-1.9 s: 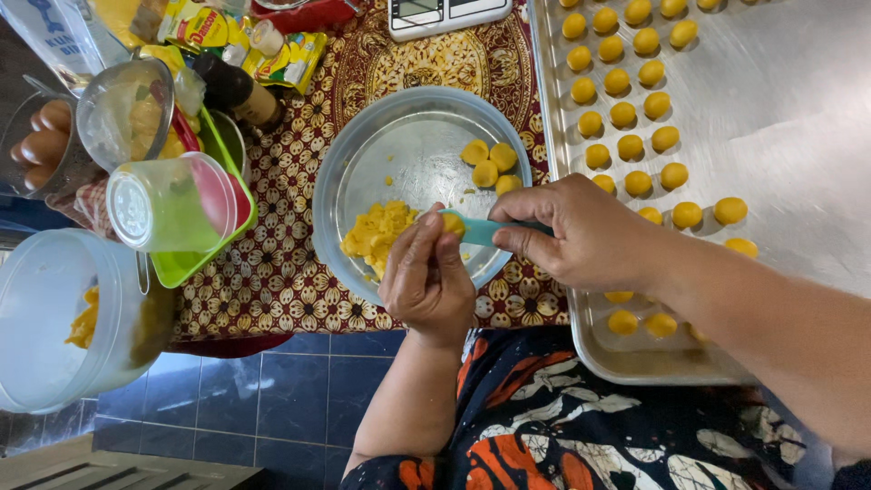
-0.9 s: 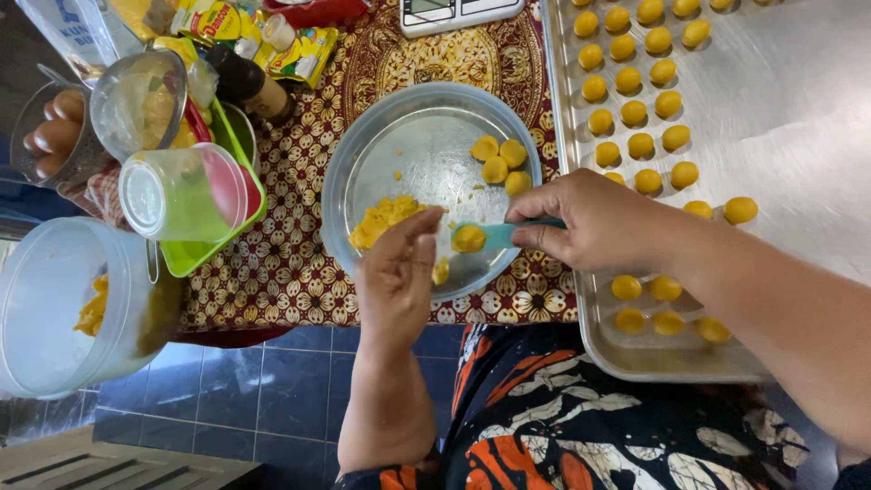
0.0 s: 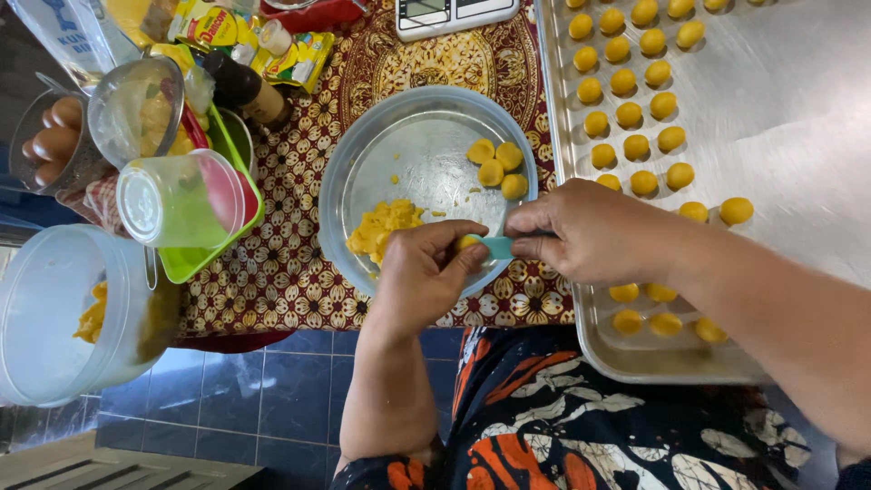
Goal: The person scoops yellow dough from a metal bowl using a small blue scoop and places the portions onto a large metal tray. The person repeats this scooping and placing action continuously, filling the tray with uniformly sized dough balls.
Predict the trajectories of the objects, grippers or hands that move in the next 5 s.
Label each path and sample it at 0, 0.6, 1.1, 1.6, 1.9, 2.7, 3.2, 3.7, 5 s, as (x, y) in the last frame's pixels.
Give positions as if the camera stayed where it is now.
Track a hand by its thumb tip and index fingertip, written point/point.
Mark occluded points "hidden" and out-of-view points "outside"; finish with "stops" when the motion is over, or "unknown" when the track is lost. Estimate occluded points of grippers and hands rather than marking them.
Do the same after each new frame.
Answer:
small blue measuring scoop: (498, 248) (522, 173) (508, 196) (502, 213) (502, 212) (485, 228) (490, 232) (488, 232) (497, 228)
yellow dough portion: (467, 245) (486, 213) (513, 185) hidden hidden hidden hidden hidden hidden
yellow dough portion: hidden hidden hidden hidden hidden (428, 219) (460, 228) (458, 229) (474, 228)
left hand: (487, 250)/(493, 235) (494, 218)/(487, 196) (416, 292)/(415, 262) (404, 262)/(426, 255) (408, 215)/(399, 217) (447, 227)/(448, 201) (463, 229)/(453, 177) (427, 216)/(461, 186) (403, 213)/(387, 203)
right hand: (542, 230)/(525, 224) (552, 179)/(560, 193) (538, 199)/(533, 198) (534, 220)/(552, 228) (534, 220)/(550, 225) (511, 222)/(506, 230) (511, 229)/(496, 243) (512, 219)/(507, 241) (516, 224)/(524, 239)

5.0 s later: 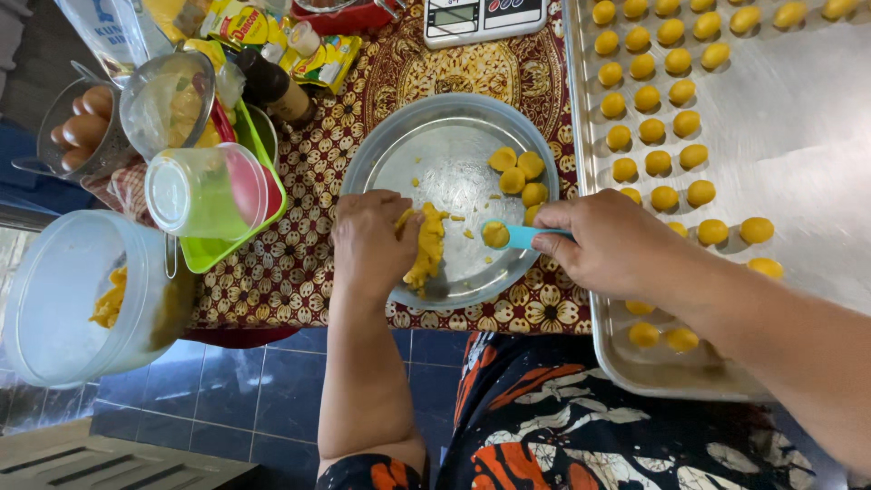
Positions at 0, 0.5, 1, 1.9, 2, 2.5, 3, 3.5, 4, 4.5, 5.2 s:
small blue measuring scoop: (519, 237) (522, 230) (516, 239) (511, 251) (512, 251) (517, 251) (542, 176) (526, 208) (516, 230) (515, 231) (500, 258)
yellow dough portion: (495, 235) (498, 227) (492, 236) (484, 250) (484, 251) (484, 243) (474, 218) hidden hidden hidden hidden
yellow dough portion: hidden hidden hidden hidden hidden hidden hidden hidden hidden (424, 228) (479, 255)
left hand: (423, 217)/(407, 207) (406, 192)/(418, 200) (491, 260)/(503, 220) (479, 244)/(488, 230) (460, 235)/(487, 227) (504, 255)/(515, 239) (480, 225)/(485, 196) (396, 260)/(392, 223) (432, 261)/(432, 244) (432, 234)/(428, 225) (479, 267)/(480, 184)
right hand: (538, 233)/(544, 248) (545, 231)/(548, 247) (529, 231)/(532, 254) (528, 239)/(525, 258) (529, 242)/(524, 257) (541, 229)/(533, 244) (570, 189)/(584, 198) (554, 218)/(565, 226) (550, 229)/(542, 227) (540, 238)/(546, 246) (522, 255)/(515, 264)

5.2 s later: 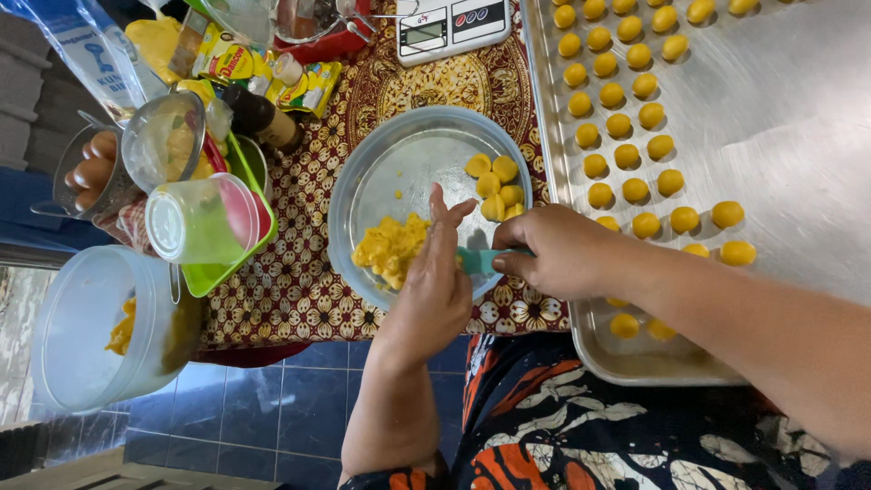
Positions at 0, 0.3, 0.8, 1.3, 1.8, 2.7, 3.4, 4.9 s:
small blue measuring scoop: (479, 261) (485, 253) (489, 246) (490, 249) (502, 229) (488, 237) (489, 245) (474, 251)
yellow dough portion: (457, 260) (472, 253) (469, 245) (463, 247) (478, 228) (459, 237) (462, 242) (445, 250)
left hand: (458, 272)/(449, 193) (480, 297)/(458, 186) (465, 238)/(467, 219) (476, 242)/(475, 230) (427, 233)/(397, 202) (447, 240)/(449, 226) (468, 235)/(451, 223) (442, 254)/(438, 253)
right hand: (499, 257)/(495, 266) (504, 254)/(501, 259) (506, 245)/(505, 253) (508, 246)/(518, 263) (522, 232)/(528, 247) (506, 232)/(499, 244) (510, 238)/(504, 257) (498, 243)/(494, 265)

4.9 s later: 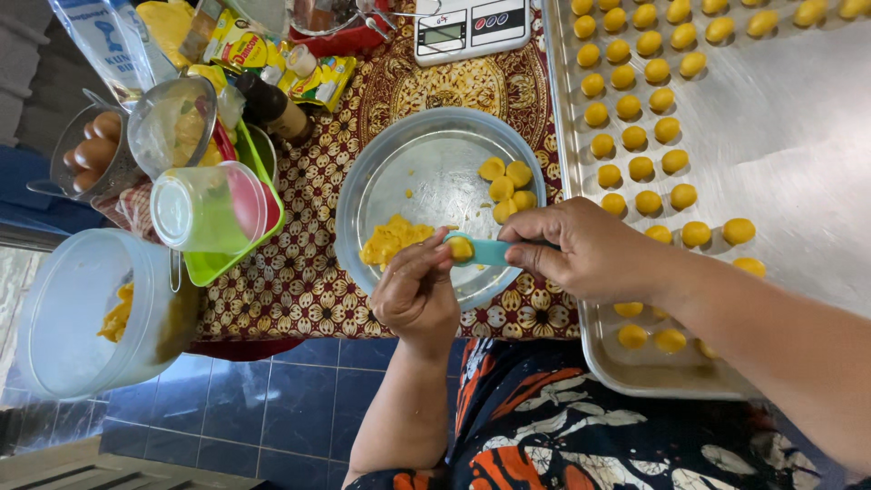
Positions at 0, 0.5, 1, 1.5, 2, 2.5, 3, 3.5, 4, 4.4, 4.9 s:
small blue measuring scoop: (487, 252) (495, 248) (504, 250) (506, 249) (515, 243) (527, 214) (524, 218) (515, 240) (501, 245) stops
yellow dough portion: (460, 249) (466, 248) (477, 252) (477, 252) (486, 241) (496, 237) (513, 242) hidden hidden hidden hidden
yellow dough portion: hidden hidden hidden hidden hidden hidden hidden hidden (420, 234) (477, 252) (479, 244)
left hand: (455, 254)/(451, 252) (434, 275)/(454, 248) (466, 248)/(476, 228) (456, 228)/(477, 226) (504, 244)/(512, 230) (506, 242)/(499, 220) (424, 253)/(419, 232) (426, 256)/(429, 240) (430, 231)/(407, 203) (473, 248)/(479, 236) (435, 241)/(438, 216)
right hand: (512, 245)/(507, 267) (511, 240)/(509, 260) (520, 244)/(513, 255) (523, 240)/(507, 246) (540, 237)/(521, 240) (553, 215)/(551, 226) (551, 225)/(544, 226) (540, 243)/(542, 245) (528, 242)/(526, 253) (519, 249)/(514, 266) (524, 238)/(530, 259)

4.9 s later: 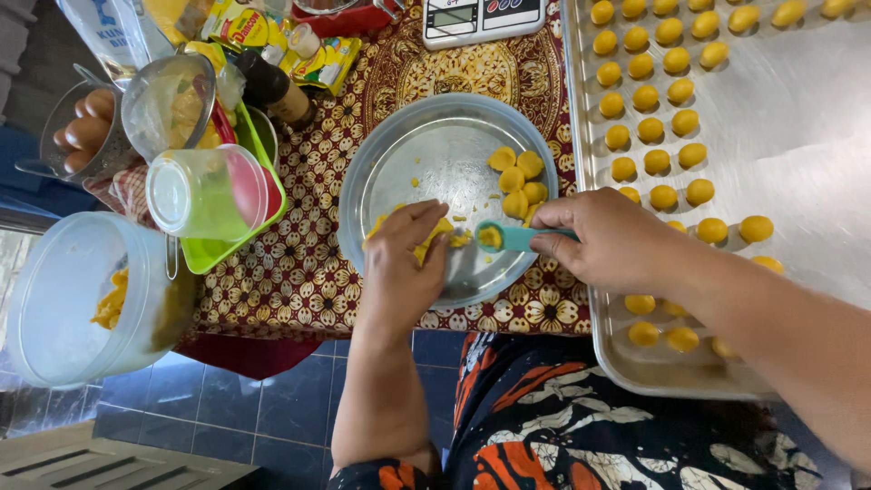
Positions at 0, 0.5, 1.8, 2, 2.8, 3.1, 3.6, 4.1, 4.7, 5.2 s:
small blue measuring scoop: (514, 238) (519, 241) (508, 246) (510, 247) (509, 252) (524, 220) (529, 219) (515, 242) stops
yellow dough portion: (490, 237) (495, 240) (483, 246) (489, 244) (481, 248) (497, 217) (503, 215) (486, 236) stops
left hand: (444, 233)/(447, 206) (450, 236)/(454, 230) (472, 234)/(487, 212) (480, 225)/(492, 217) (491, 240)/(499, 226) (438, 223)/(427, 208) (456, 229)/(466, 231) (504, 242)/(492, 216) (484, 220)/(490, 219) (475, 210)/(498, 215)
right hand: (537, 231)/(542, 252) (540, 240)/(550, 257) (525, 242)/(524, 258) (527, 244)/(531, 261) (531, 243)/(528, 263) (548, 220)/(549, 236) (552, 220)/(554, 234) (536, 236)/(533, 258) (532, 239)/(533, 262) (534, 234)/(532, 249)

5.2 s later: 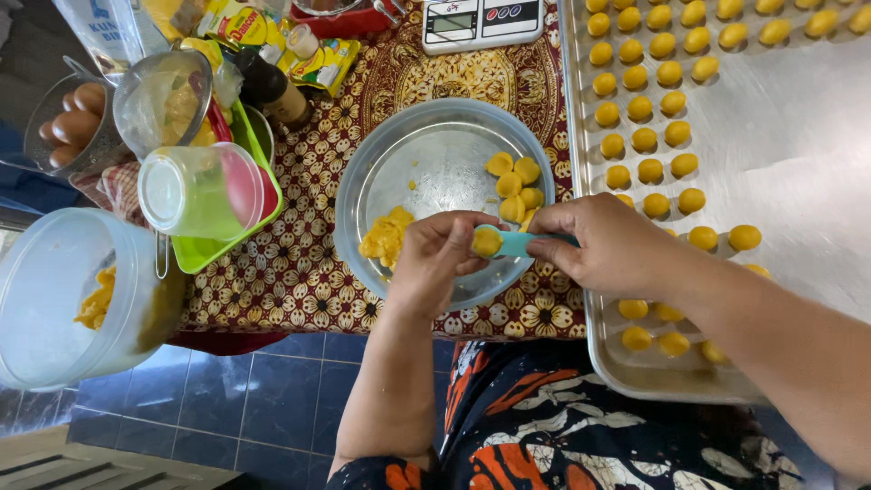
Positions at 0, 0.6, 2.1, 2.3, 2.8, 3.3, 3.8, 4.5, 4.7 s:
yellow dough portion: (486, 242) (485, 235) (497, 224) (497, 224) (497, 224) (497, 224) (497, 224) hidden hidden
yellow dough portion: hidden hidden (410, 211) (457, 228) (495, 239) (484, 241) (484, 241) (489, 230) (488, 226)
left hand: (476, 212)/(498, 218) (490, 237)/(481, 211) (424, 214)/(419, 200) (474, 233)/(453, 213) (489, 254)/(501, 208) (498, 242)/(476, 189) (487, 248)/(453, 191) (435, 235)/(444, 232) (438, 217)/(429, 198)

